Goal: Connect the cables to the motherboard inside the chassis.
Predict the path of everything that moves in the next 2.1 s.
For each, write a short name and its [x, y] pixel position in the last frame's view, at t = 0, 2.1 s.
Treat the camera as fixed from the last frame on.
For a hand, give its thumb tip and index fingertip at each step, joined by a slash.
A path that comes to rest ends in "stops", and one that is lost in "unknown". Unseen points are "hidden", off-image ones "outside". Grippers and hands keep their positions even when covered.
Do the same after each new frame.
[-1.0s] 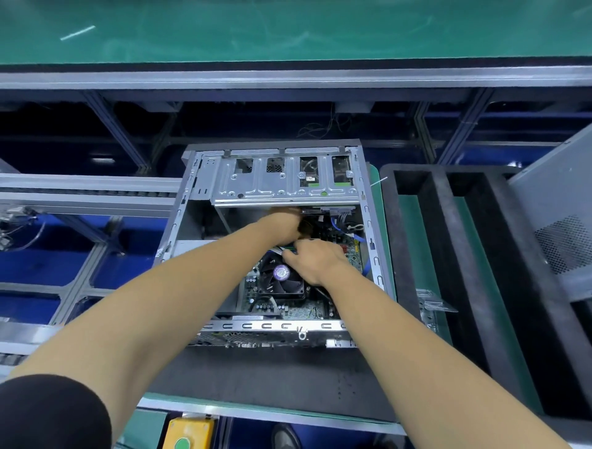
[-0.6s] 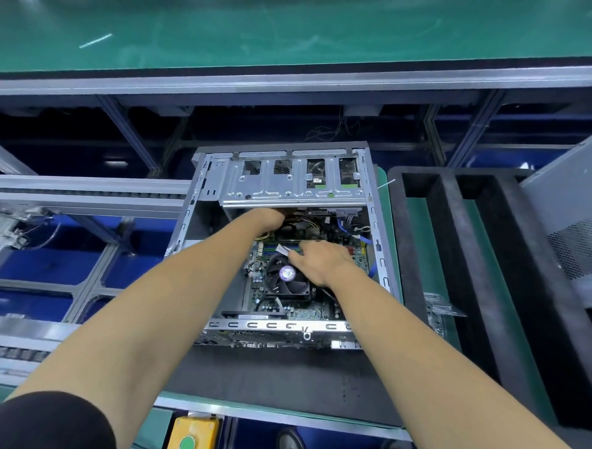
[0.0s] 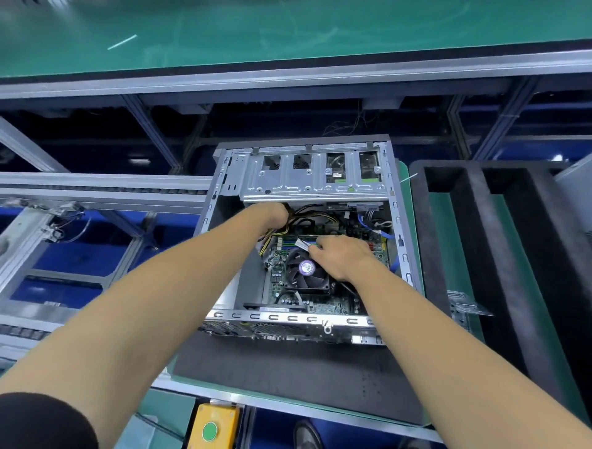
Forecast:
right hand: [311, 243]/[322, 253] [320, 255]/[323, 254]

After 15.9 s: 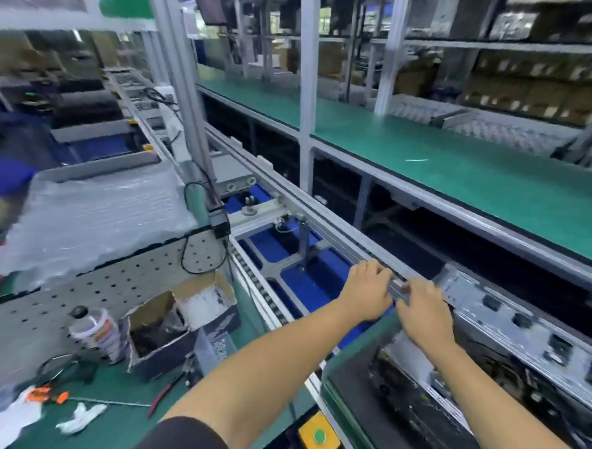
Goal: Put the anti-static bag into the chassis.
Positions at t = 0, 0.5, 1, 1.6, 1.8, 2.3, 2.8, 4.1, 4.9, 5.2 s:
translucent ribbed anti-static bag: [102, 215] [102, 215] [94, 214] [58, 171] [72, 167] [262, 233] [478, 330] [491, 351] [464, 354] [441, 366]
left hand: [387, 294]/[385, 276] [124, 227]/[111, 212] [69, 250]/[63, 228] [68, 219]/[25, 180] [40, 209]/[35, 178] [228, 276]/[234, 252] [417, 335]/[456, 329] [487, 403]/[497, 395] [443, 306]/[439, 257] [407, 323]/[422, 304]
right hand: [404, 302]/[407, 292] [164, 256]/[169, 237] [143, 219]/[152, 209] [84, 165]/[83, 155] [102, 147]/[97, 125] [364, 182]/[345, 188] outside/[591, 367] [510, 412]/[510, 384] [500, 375]/[545, 339] [498, 397]/[503, 364]

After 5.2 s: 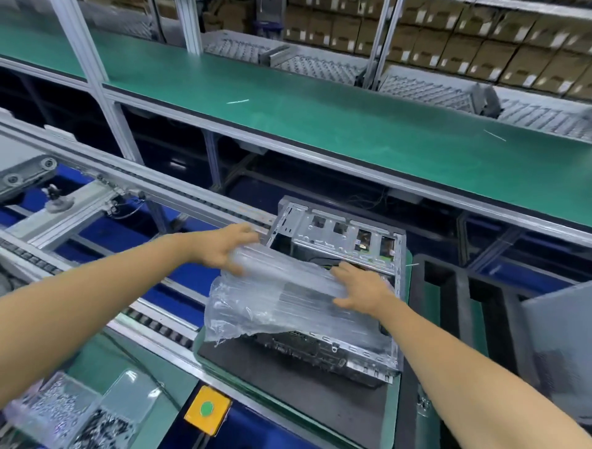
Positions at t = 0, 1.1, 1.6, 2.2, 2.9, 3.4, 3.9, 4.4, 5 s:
translucent ribbed anti-static bag: [287, 296] [328, 235] [329, 251] [326, 277] [314, 280] [317, 287] [317, 286] [318, 283] [316, 281]
left hand: [248, 273]/[258, 250] [277, 171]/[271, 169] [341, 234]/[305, 221] [321, 266]/[294, 236] [308, 263]/[299, 237] [309, 264]/[296, 245] [313, 261]/[301, 241] [277, 246]/[277, 245] [310, 271]/[295, 267]
right hand: [332, 298]/[332, 270] [343, 249]/[352, 230] [337, 253]/[335, 229] [338, 272]/[337, 256] [329, 292]/[335, 275] [335, 288]/[331, 265] [341, 279]/[338, 278] [312, 306]/[320, 281] [317, 290]/[315, 273]

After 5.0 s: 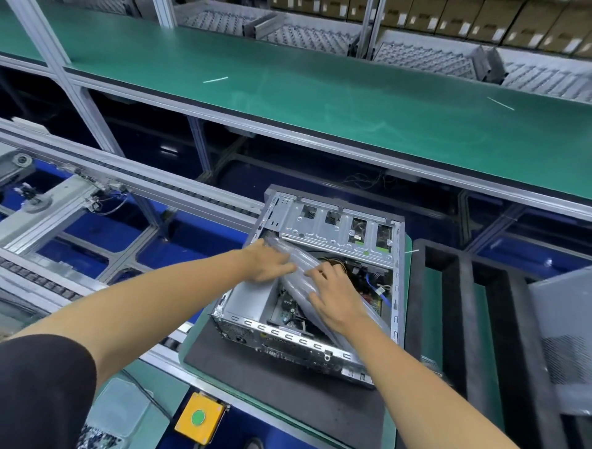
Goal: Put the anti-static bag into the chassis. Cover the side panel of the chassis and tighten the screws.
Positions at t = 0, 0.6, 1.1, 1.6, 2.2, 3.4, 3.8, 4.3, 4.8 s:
translucent ribbed anti-static bag: [305, 282] [311, 295] [314, 298] [336, 312] stops
gray vented chassis side panel: [566, 338] [566, 338] [566, 338] [566, 338] outside outside [395, 278] [264, 336] [253, 323]
left hand: [298, 271]/[285, 263] [294, 274]/[283, 261] [305, 285]/[299, 273] [392, 287]/[386, 283] outside/[582, 311] [551, 249]/[551, 261] [343, 244]/[344, 236] [237, 295]/[236, 294] [238, 299]/[240, 304]
right hand: [309, 289]/[306, 270] [316, 309]/[319, 288] [336, 320]/[338, 303] [452, 289]/[456, 285] outside outside/[569, 290] [425, 298]/[433, 288] [349, 351]/[360, 322] [356, 351]/[380, 330]

